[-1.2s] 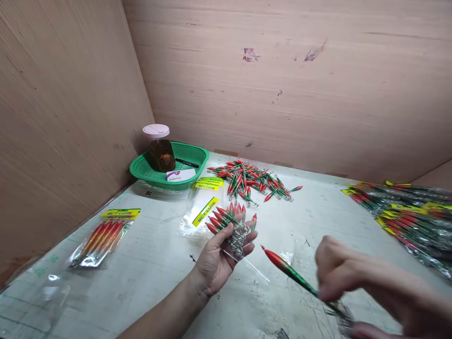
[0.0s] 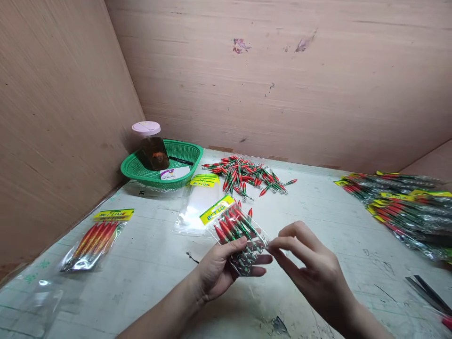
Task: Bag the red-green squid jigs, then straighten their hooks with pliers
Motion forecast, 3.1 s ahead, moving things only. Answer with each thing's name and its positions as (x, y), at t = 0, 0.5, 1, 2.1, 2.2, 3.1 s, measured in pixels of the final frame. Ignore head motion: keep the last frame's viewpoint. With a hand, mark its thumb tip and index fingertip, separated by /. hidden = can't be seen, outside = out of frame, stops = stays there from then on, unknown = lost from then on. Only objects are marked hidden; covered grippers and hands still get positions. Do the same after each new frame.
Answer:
clear bag with yellow header: (233, 235) (265, 270) (262, 263) (271, 273) (273, 281) (273, 281)
red-green squid jig: (242, 227) (271, 263) (268, 265) (278, 273) (280, 279) (280, 280)
red-green squid jig: (249, 226) (276, 264) (272, 265) (282, 274) (284, 280) (284, 281)
left hand: (249, 237)/(259, 236) (270, 310)/(243, 255) (262, 303)/(237, 256) (263, 322)/(268, 328) (264, 332)/outside (259, 338)/(282, 332)
right hand: (276, 246)/(269, 248) (291, 301)/(291, 318) (255, 323)/(256, 337) outside outside outside

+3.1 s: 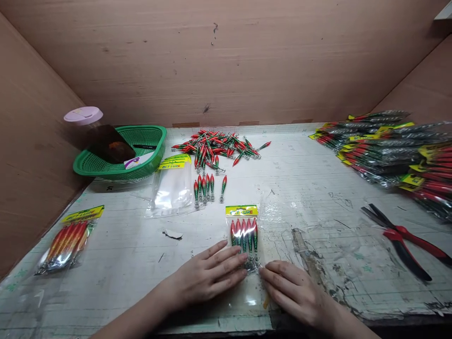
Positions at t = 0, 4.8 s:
left hand: (229, 282)/(248, 274) (217, 208)/(206, 202)
right hand: (273, 291)/(264, 288) (237, 236)/(240, 242)

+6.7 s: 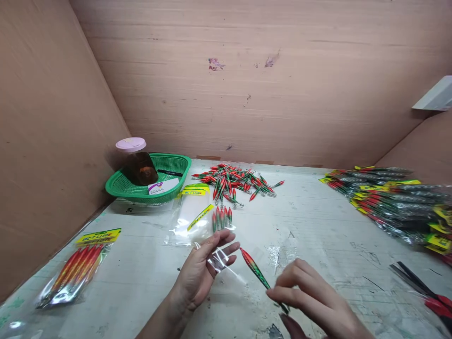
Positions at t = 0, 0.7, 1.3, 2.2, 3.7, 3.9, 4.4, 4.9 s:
clear bag with yellow header: (213, 239) (221, 240) (222, 245) (205, 235) (196, 229) stops
red-green squid jig: (256, 269) (222, 241) (226, 255) (206, 241) (193, 232) (197, 234) (195, 233) (193, 232)
red-green squid jig: (230, 217) (230, 217) (230, 217) hidden (199, 227) (202, 229) (199, 227) (198, 227)
red-green squid jig: (226, 217) (226, 217) (226, 217) (226, 217) (240, 219) (249, 225) (261, 231) (259, 218)
left hand: (218, 234)/(226, 233) (235, 246)/(244, 240) (220, 234)/(229, 228) (200, 221)/(213, 217) (194, 217)/(203, 211) (200, 219)/(207, 213) (197, 219)/(203, 213) (197, 221)/(202, 213)
right hand: (287, 307)/(268, 300) (255, 274)/(242, 264) (255, 249)/(249, 246) unknown

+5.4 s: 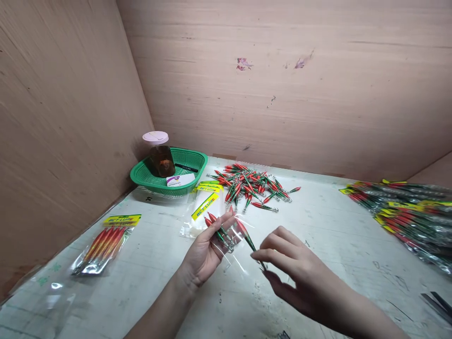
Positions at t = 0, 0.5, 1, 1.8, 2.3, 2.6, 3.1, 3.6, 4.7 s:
clear bag with yellow header: (219, 230) (221, 231) (202, 216) (223, 232) (223, 233) (217, 229) (198, 215) (209, 221) (232, 237)
red-green squid jig: (216, 234) (218, 234) (197, 221) (219, 237) (219, 238) (213, 234) (193, 221) (204, 227) (226, 245)
red-green squid jig: (220, 229) (223, 230) (201, 216) (223, 232) (224, 234) (218, 230) (197, 216) (208, 222) (231, 241)
red-green squid jig: (248, 239) (227, 226) (203, 212) (228, 229) (228, 230) (222, 226) (201, 212) (211, 217) (236, 237)
red-green squid jig: hidden hidden (239, 221) (238, 232) (232, 225) (225, 221) (203, 207) (214, 212) (241, 233)
red-green squid jig: hidden hidden (230, 216) hidden hidden hidden (231, 217) (284, 222) (248, 234)
left hand: (222, 219)/(229, 213) (221, 219)/(230, 213) (202, 211)/(206, 203) (226, 222)/(233, 218) (229, 224)/(235, 220) (224, 221)/(228, 214) (199, 208)/(202, 201) (213, 215)/(216, 209) (241, 233)/(244, 229)
right hand: (269, 268)/(252, 266) (260, 234)/(250, 234) (245, 242)/(241, 243) (262, 249)/(255, 250) (250, 245)/(251, 257) (233, 308)/(232, 317) (233, 242)/(227, 240) (301, 257)/(299, 247) (273, 256)/(268, 264)

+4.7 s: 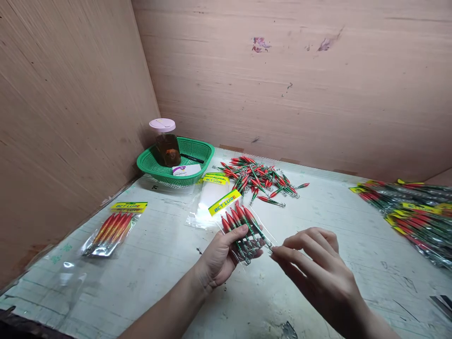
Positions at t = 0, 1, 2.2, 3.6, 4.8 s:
clear bag with yellow header: (239, 229) (261, 257) (262, 265) (266, 269) (260, 261)
red-green squid jig: (232, 236) hidden (253, 267) (256, 271) hidden
red-green squid jig: (237, 233) hidden (258, 266) (261, 270) hidden
red-green squid jig: (243, 229) hidden (264, 265) (267, 271) hidden
red-green squid jig: (248, 225) hidden (269, 265) (273, 271) hidden
red-green squid jig: (256, 227) hidden (274, 265) (279, 271) hidden
left hand: (248, 225)/(252, 222) (273, 298)/(288, 273) (248, 308)/(245, 278) (258, 314)/(263, 324) (256, 299)/(279, 272)
right hand: (283, 250)/(277, 258) (287, 294)/(285, 309) (381, 313)/(378, 309) (304, 336)/(292, 334) (273, 300)/(264, 294)

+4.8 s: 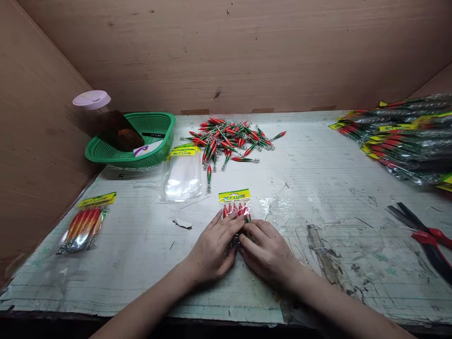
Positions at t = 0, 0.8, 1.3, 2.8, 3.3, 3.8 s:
clear bag with yellow header: (236, 217) (240, 225) (242, 233) (374, 152) (396, 110) hidden
left hand: (232, 247)/(248, 222) (224, 264)/(233, 270) (226, 264)/(231, 272) unknown
right hand: (244, 245)/(238, 242) (275, 274)/(262, 271) (271, 262)/(267, 269) (428, 150)/(400, 153) (381, 98)/(391, 90) (302, 181)/(298, 168)

